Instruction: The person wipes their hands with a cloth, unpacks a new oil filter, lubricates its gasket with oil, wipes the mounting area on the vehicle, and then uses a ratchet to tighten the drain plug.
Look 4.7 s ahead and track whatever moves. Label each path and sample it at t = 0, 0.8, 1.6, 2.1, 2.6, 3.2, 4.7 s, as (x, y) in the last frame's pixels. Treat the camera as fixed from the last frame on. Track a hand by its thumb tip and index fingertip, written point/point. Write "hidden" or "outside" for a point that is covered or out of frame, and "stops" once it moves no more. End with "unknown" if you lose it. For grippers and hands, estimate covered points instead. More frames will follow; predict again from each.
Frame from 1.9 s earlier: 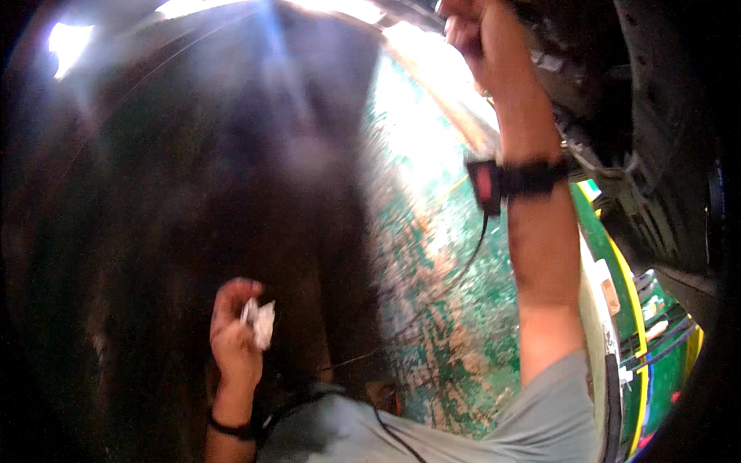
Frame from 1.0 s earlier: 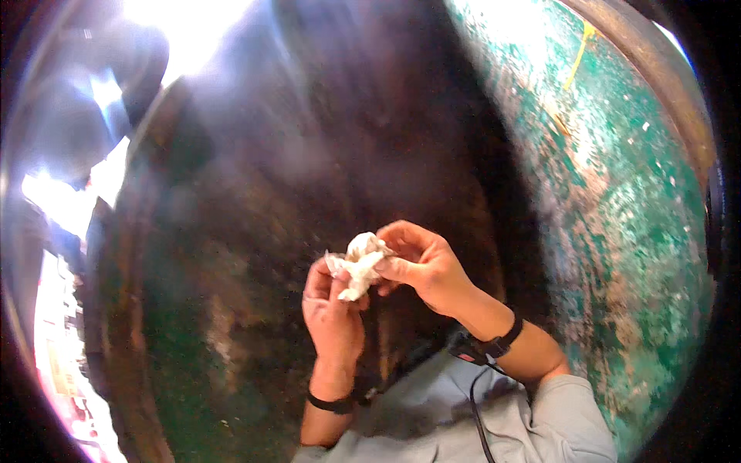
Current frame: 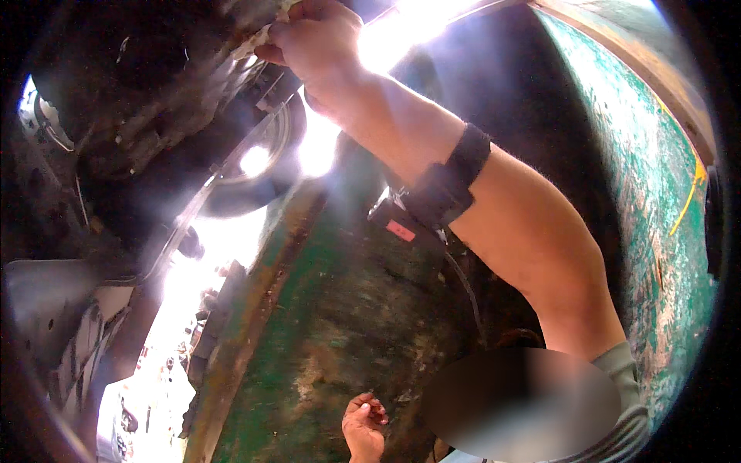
crumpled white cloth: (266, 35) outside outside (334, 39) (237, 27) (284, 9) (323, 17)
left hand: (366, 402)/(368, 391) (372, 394)/(374, 382) (391, 389)/(394, 379) (388, 406)/(390, 394) (384, 408)/(384, 396) (392, 403)/(392, 390) (395, 399)/(397, 389)
right hand: (279, 28)/(284, 19) (242, 50)/(235, 26) (245, 76)/(247, 71) (341, 36)/(336, 33) (268, 16)/(262, 8) outside (322, 19)/(317, 24)

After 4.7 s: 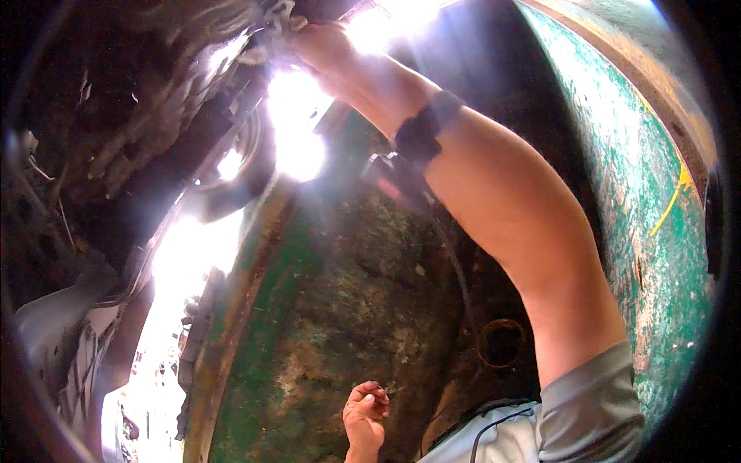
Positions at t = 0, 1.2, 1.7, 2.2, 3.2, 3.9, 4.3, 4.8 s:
crumpled white cloth: (273, 35) (265, 23) (258, 39) (169, 65) (216, 34) (152, 58) (159, 87) (169, 73)
left hand: (370, 397)/(372, 386) (356, 413)/(357, 403) (348, 416)/(348, 406) (348, 414)/(348, 404) (359, 409)/(362, 399) (365, 400)/(368, 392) stops
right hand: (271, 37)/(269, 41) (279, 27)/(287, 22) (270, 30)/(273, 33) (186, 66)/(175, 42) (191, 119)/(161, 86) (203, 118)/(184, 85) (186, 115)/(161, 98) (224, 91)/(208, 79)

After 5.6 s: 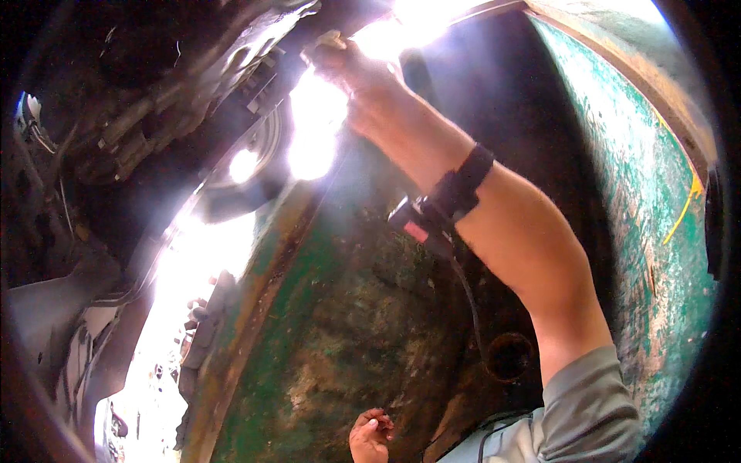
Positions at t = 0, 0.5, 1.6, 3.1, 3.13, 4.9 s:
crumpled white cloth: (324, 49) (318, 6) (353, 271) hidden hidden hidden
ratchet wrench with black grip: hidden hidden hidden (241, 341) (251, 352) outside
metal oil filter wrench attachment: hidden hidden hidden (198, 310) (202, 318) (316, 405)
left hand: (377, 418)/(379, 408) (382, 413)/(386, 402) (365, 453)/(368, 447) (289, 459)/(305, 451) (281, 453)/(300, 444) outside
right hand: (310, 43)/(307, 43) (313, 9)/(312, 7) (356, 260)/(358, 240) (266, 360)/(262, 339) (281, 372)/(274, 348) (315, 432)/(317, 410)

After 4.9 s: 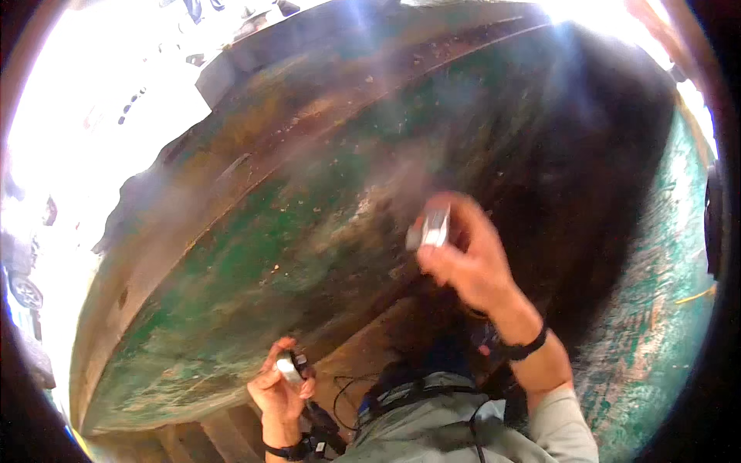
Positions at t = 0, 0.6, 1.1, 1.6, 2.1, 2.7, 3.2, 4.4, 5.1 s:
ratchet wrench with black grip: (303, 394) (302, 397) (301, 395) (367, 370) (444, 365) (490, 365) (481, 337) (480, 318) (510, 262)
metal oil filter wrench attachment: (430, 229) outside hidden hidden hidden hidden hidden hidden hidden
steel socket: hidden hidden outside (396, 353) (469, 356) hidden hidden (495, 295) (512, 244)
left hand: (279, 366)/(296, 339) (276, 383)/(291, 365) (278, 380)/(293, 360) (362, 337)/(379, 326) (459, 349)/(452, 322) (499, 341)/(477, 316) (490, 307)/(468, 286) (484, 289)/(476, 268) (515, 234)/(491, 220)
right hand: (409, 276)/(416, 238) outside outside (407, 349)/(397, 342) (483, 347)/(468, 344) (523, 324)/(506, 319) (514, 300)/(500, 295) (500, 280)/(489, 272) (514, 223)/(500, 244)

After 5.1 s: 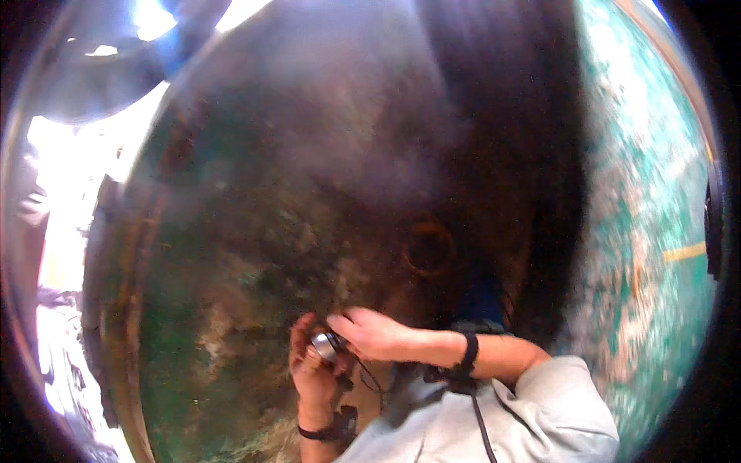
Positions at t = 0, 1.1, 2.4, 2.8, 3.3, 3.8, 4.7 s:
ratchet wrench with black grip: (333, 363) (339, 192) hidden hidden hidden hidden hidden
steel socket: (337, 339) (251, 145) hidden hidden hidden hidden hidden
left hand: (311, 350)/(313, 317) (178, 111)/(262, 87) (138, 55)/(176, 55) (134, 122)/(167, 123) (245, 31)/(262, 49) (239, 79)/(252, 92) (222, 110)/(237, 118)
right hand: (329, 319)/(333, 336) (354, 216)/(356, 238) unknown

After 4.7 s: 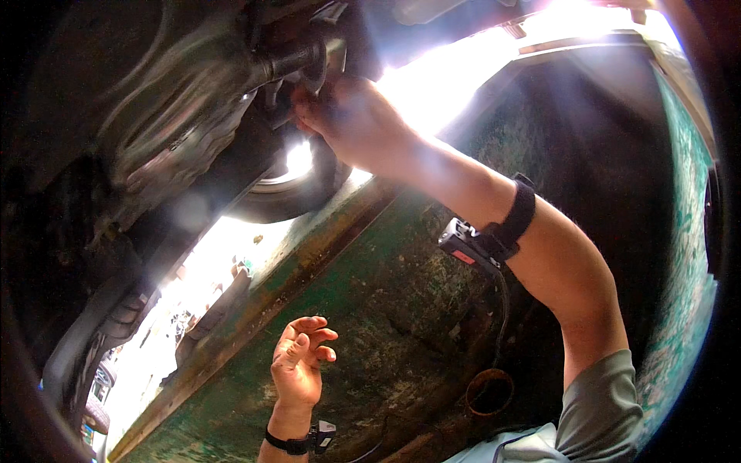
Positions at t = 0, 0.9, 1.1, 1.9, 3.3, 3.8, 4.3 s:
ratchet wrench with black grip: (329, 95) (327, 111) (325, 115) (341, 134) (343, 145) (352, 138) (358, 130)
steel socket: (286, 61) (271, 73) (274, 69) (268, 85) (270, 78) (281, 65) hidden
left hand: (299, 334)/(313, 323) (357, 294)/(344, 270) (378, 216)/(334, 192) (390, 180)/(375, 183) (386, 176)/(375, 189) (396, 174)/(381, 196) (401, 172)/(386, 187)
right hand: (302, 108)/(307, 121) (294, 116)/(307, 126) (292, 115)/(305, 125) (269, 41)/(270, 55) (286, 58)/(293, 72) (283, 55)/(289, 79) (279, 18)/(281, 48)

